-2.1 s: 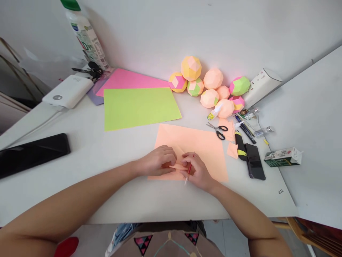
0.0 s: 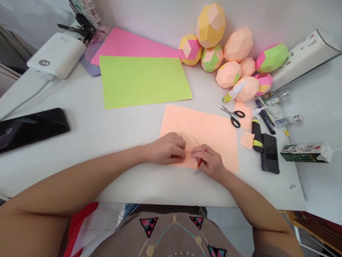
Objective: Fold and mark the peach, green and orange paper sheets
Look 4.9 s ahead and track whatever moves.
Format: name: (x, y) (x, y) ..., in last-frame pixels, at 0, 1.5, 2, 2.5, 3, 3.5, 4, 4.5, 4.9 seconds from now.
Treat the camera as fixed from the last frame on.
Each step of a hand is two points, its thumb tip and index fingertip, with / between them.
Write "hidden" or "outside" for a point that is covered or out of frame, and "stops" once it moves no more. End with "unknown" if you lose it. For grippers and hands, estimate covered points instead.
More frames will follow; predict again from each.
red pen: (200, 162) (200, 163) (200, 165) (201, 166) (201, 165) (201, 165) (201, 165) (222, 168) (219, 181)
small folded peach paper piece: (188, 160) (188, 160) (188, 160) (191, 161) (192, 161) (193, 162) (193, 162) (198, 161) (196, 160)
left hand: (184, 158)/(180, 160) (185, 157)/(180, 160) (184, 157)/(181, 160) (185, 161)/(185, 168) (183, 161)/(188, 169) (184, 161)/(191, 169) (184, 163)/(196, 166) (185, 167)/(197, 169) (185, 166)/(197, 169)
right hand: (202, 157)/(190, 158) (201, 156)/(190, 159) (200, 156)/(190, 160) (199, 158)/(190, 161) (200, 157)/(192, 161) (200, 156)/(192, 161) (199, 157)/(192, 162) (225, 162)/(207, 164) (206, 173)/(206, 174)

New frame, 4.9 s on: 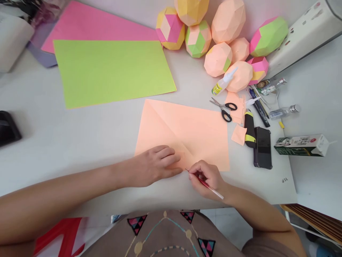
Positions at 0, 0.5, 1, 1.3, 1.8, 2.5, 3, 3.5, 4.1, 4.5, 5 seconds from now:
green paper sheet: (114, 72) (114, 72) (114, 72) (114, 72) (114, 72) (114, 72) (114, 72) (114, 72) (114, 72) (119, 73) (101, 74)
red pen: (205, 184) (202, 184) (202, 183) (202, 184) (201, 184) (202, 184) (212, 160) (228, 142) (232, 145) (224, 146) (220, 149)
small folded peach paper piece: (181, 161) (180, 162) (180, 161) (180, 161) (180, 161) (180, 162) (178, 162) (174, 158) hidden hidden hidden
left hand: (168, 169)/(182, 170) (168, 169)/(182, 170) (169, 169)/(182, 170) (168, 169)/(181, 170) (168, 169)/(181, 170) (168, 169)/(181, 170) (168, 165)/(180, 170) (170, 155)/(172, 138) (153, 128)/(161, 126) (127, 102)/(131, 94) (125, 101)/(118, 98)
right hand: (191, 176)/(191, 177) (190, 177)/(194, 179) (190, 178)/(193, 179) (190, 177)/(193, 178) (190, 177)/(193, 178) (191, 177)/(193, 179) (197, 160)/(203, 163) (228, 128)/(221, 132) (224, 135)/(225, 129) (222, 136)/(218, 131) (222, 138)/(216, 137)

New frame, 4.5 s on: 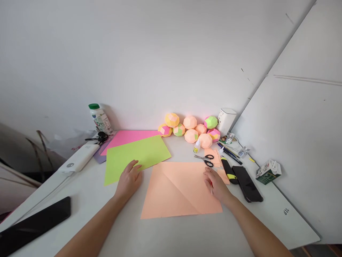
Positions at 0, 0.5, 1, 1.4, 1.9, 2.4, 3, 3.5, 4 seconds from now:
large peach paper sheet: (183, 188) (183, 188) (182, 181) (181, 172) (181, 168) (181, 168) (184, 165) (185, 165) (184, 163)
green paper sheet: (136, 157) (127, 161) (117, 174) (117, 174) (114, 174) (116, 173) (115, 172) (130, 179) (150, 184)
orange paper sheet: hidden hidden hidden hidden (151, 170) (152, 167) (100, 174) stops
red pen: (212, 187) (210, 190) hidden hidden hidden hidden hidden hidden (188, 201)
small folded peach paper piece: hidden hidden hidden hidden (119, 205) (121, 202) (121, 203) (120, 195) (118, 187)
left hand: (139, 172)/(141, 167) (138, 172)/(132, 172) (140, 179)/(131, 181) (140, 179)/(139, 181) (137, 179)/(135, 185) (137, 176)/(138, 180) (135, 176)/(136, 182) (149, 182)/(148, 188) (166, 197)/(161, 205)
right hand: (207, 179)/(203, 176) (208, 181)/(203, 181) (207, 181)/(202, 179) (200, 177)/(197, 171) (203, 176)/(197, 173) (202, 175)/(197, 177) (207, 173)/(201, 174) (207, 174)/(201, 175) (179, 197)/(179, 188)

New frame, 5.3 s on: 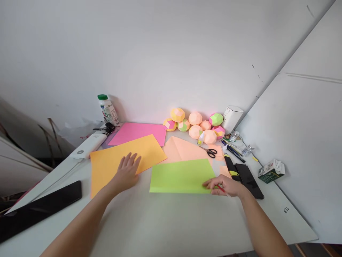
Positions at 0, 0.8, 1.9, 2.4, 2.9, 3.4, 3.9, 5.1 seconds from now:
green paper sheet: (183, 177) (199, 223) (198, 223) (196, 224) (196, 222) (193, 199) (191, 203) (191, 200)
red pen: (221, 188) (209, 183) hidden hidden hidden (226, 169) (193, 191) (199, 188)
glue bottle with yellow label: (201, 138) (201, 138) hidden (217, 138) (229, 145) (240, 151) stops
left hand: (135, 173)/(140, 158) (160, 226)/(167, 227) (164, 211)/(171, 217) (163, 211)/(171, 215) (164, 212)/(172, 216) (168, 201)/(155, 204) (168, 197)/(161, 204) (179, 224)/(183, 200)
right hand: (212, 194)/(212, 195) (200, 182)/(198, 172) (200, 151)/(195, 151) (213, 141)/(213, 136) unknown

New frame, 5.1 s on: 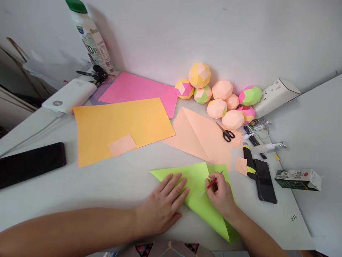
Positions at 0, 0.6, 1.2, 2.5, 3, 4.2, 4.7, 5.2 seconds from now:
green paper sheet: (200, 194) (198, 190) (196, 187) (196, 186) (196, 187) (196, 186) (194, 188) (192, 188)
left hand: (182, 216)/(190, 191) (180, 214)/(184, 185) (180, 211)/(181, 181) (179, 212)/(181, 182) (179, 212)/(181, 182) (179, 211)/(181, 181) (178, 213)/(179, 182) (177, 213)/(178, 184)
right hand: (208, 181)/(208, 180) (212, 185)/(201, 177) (210, 181)/(200, 172) (210, 179)/(202, 174) (210, 179)/(202, 174) (210, 180)/(202, 173) (210, 181)/(200, 168) (212, 184)/(202, 167)

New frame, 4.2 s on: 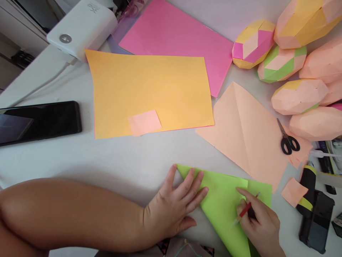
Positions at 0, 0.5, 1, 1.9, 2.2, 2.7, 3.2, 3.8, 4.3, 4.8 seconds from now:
left hand: (198, 223)/(207, 190) (197, 225)/(206, 190) (196, 224)/(203, 191) (195, 223)/(202, 191) (196, 223)/(202, 191) (195, 223)/(202, 190) (196, 222)/(204, 190) (196, 218)/(197, 180) (193, 216)/(191, 177) (195, 215)/(189, 179)
right hand: (246, 202)/(238, 191) (247, 205)/(239, 187) (248, 209)/(243, 186) (248, 210)/(246, 185) (247, 210)/(246, 185) (248, 210)/(247, 185) (250, 206)/(249, 184) (248, 203)/(247, 185) (248, 204)/(248, 184) (250, 208)/(247, 184)

